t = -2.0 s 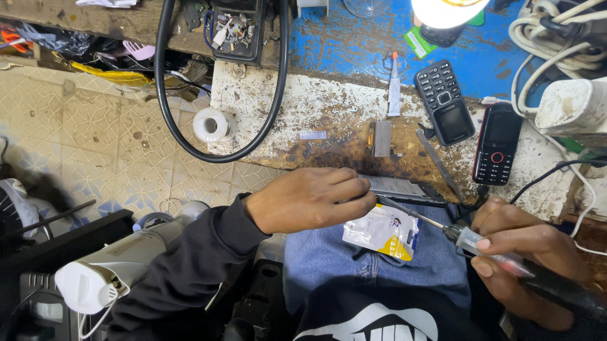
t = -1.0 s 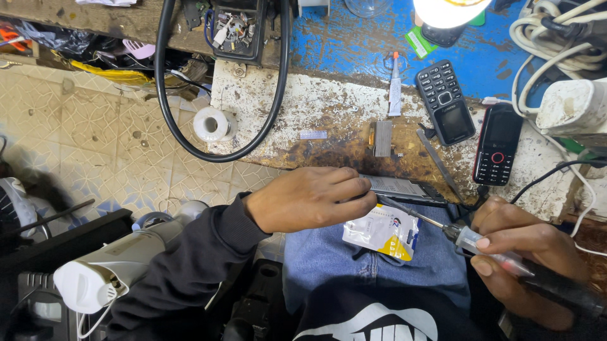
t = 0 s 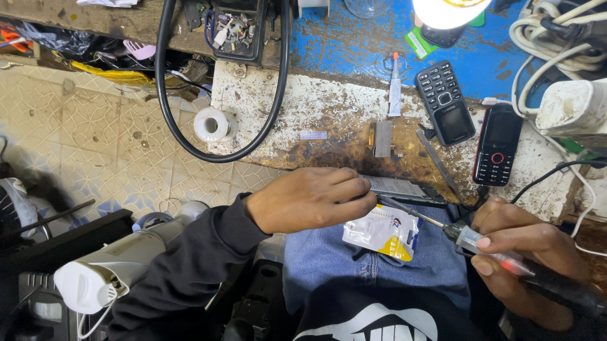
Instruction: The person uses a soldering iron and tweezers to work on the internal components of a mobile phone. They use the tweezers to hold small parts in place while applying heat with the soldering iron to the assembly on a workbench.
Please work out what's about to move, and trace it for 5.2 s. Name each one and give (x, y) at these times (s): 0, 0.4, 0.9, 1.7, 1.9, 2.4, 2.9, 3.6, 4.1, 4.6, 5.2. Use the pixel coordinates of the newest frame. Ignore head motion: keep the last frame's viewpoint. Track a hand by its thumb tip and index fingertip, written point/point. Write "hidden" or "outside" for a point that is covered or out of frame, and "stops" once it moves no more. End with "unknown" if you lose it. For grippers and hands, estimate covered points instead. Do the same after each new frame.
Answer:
soldering iron: (478, 244) (478, 243) (478, 244) (478, 244) (477, 244) (515, 235) (491, 255) (474, 261) stops
right hand: (481, 267)/(484, 244) (484, 267)/(486, 245) (484, 265)/(489, 245) (481, 267)/(484, 243) (479, 267)/(483, 244) (517, 256)/(537, 234) (496, 272)/(505, 257) (481, 276)/(497, 263) (486, 271)/(496, 258) (484, 274)/(497, 259) (483, 275)/(498, 259)

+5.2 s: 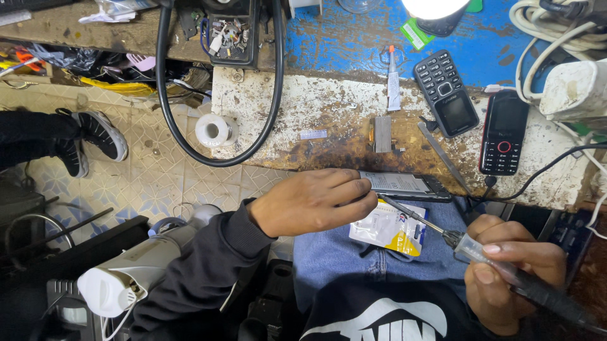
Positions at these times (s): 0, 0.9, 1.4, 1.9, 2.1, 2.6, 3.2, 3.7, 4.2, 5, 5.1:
soldering iron: (476, 253) (477, 252) (476, 253) (490, 255) (488, 250) (423, 193) (428, 193) (430, 191) (433, 189) (462, 215) (474, 231)
opened smartphone: (398, 186) (398, 186) (399, 185) (398, 186) (399, 186) (383, 188) (372, 188) (373, 185) (377, 182) (397, 196) (403, 211)
left hand: (363, 200)/(372, 199) (363, 200)/(372, 199) (363, 199)/(372, 200) (361, 200)/(370, 199) (358, 198)/(368, 197) (360, 209)/(351, 205) outside (307, 140)/(315, 122) (318, 100)/(325, 96) (385, 119)/(378, 111) (415, 136)/(419, 123)
right hand: (486, 270)/(502, 253) (486, 267)/(502, 253) (484, 269)/(501, 254) (499, 269)/(517, 250) (507, 273)/(526, 255) (408, 205)/(413, 195) (417, 205)/(419, 197) (419, 200)/(420, 193) (414, 198)/(424, 191) (438, 232)/(447, 219) (453, 243)/(459, 236)

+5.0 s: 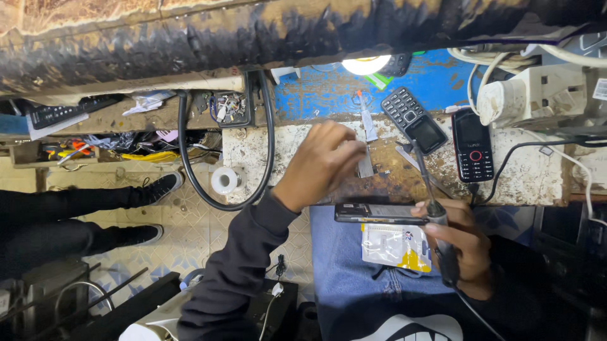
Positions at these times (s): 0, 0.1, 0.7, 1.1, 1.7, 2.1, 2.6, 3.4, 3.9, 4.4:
soldering iron: (439, 222) (452, 234) (464, 258) (466, 257) (448, 226) (412, 180) (405, 174) (401, 178) stops
opened smartphone: (381, 213) (389, 226) (392, 245) (393, 243) (383, 222) (358, 187) (357, 182) (354, 184) (359, 183) (361, 182)
metal tweezers: (415, 166) (415, 166) (415, 166) (423, 185) (291, 177) (244, 213) (312, 255) (294, 246) (300, 202) (301, 203)
left hand: (359, 151)/(352, 146) (386, 160)/(387, 150) (409, 164)/(413, 165) (405, 168)/(418, 165) (282, 184)/(286, 179) (248, 219)/(242, 217) (324, 256)/(332, 251) (339, 222)/(336, 210) (341, 202)/(347, 193) (347, 193)/(346, 180)
right hand: (423, 241)/(427, 227) (438, 248)/(440, 241) (442, 259)/(457, 266) (444, 257)/(463, 269) (433, 229)/(441, 232) (398, 195)/(405, 187) (394, 183)/(400, 181) (389, 185)/(395, 180) stops

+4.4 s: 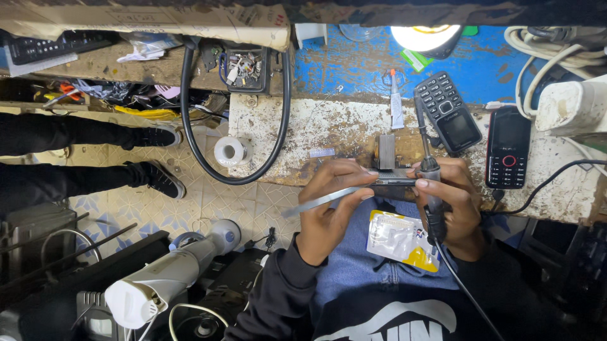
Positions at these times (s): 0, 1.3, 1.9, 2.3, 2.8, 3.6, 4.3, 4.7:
metal tweezers: (327, 199) (331, 193) (335, 195) (329, 200) (322, 196) (322, 177) (345, 309) hidden
left hand: (373, 189)/(374, 174) (377, 184)/(375, 182) (382, 188)/(374, 183) (381, 191)/(367, 188) (374, 185)/(370, 183) (367, 176)/(371, 178) (408, 284)/(426, 280) outside

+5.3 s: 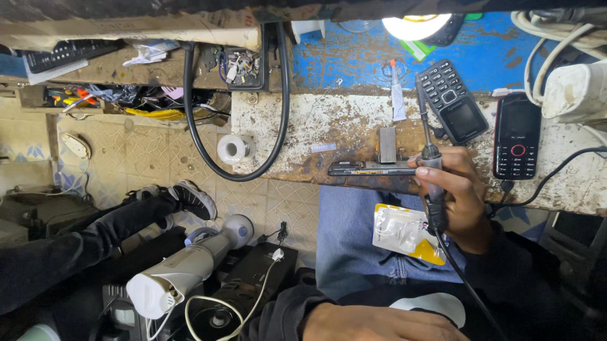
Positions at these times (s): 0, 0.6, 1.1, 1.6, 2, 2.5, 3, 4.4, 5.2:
metal tweezers: hidden (320, 304) (322, 178) (336, 168) (340, 168) (342, 168) (342, 169) (337, 164) (336, 165)
left hand: outside (353, 320)/(388, 321) (355, 175)/(367, 178) (366, 168)/(376, 170) (368, 168)/(377, 168) (370, 167)/(377, 168) (370, 168)/(377, 168) (366, 164)/(373, 165) (364, 164)/(373, 165)

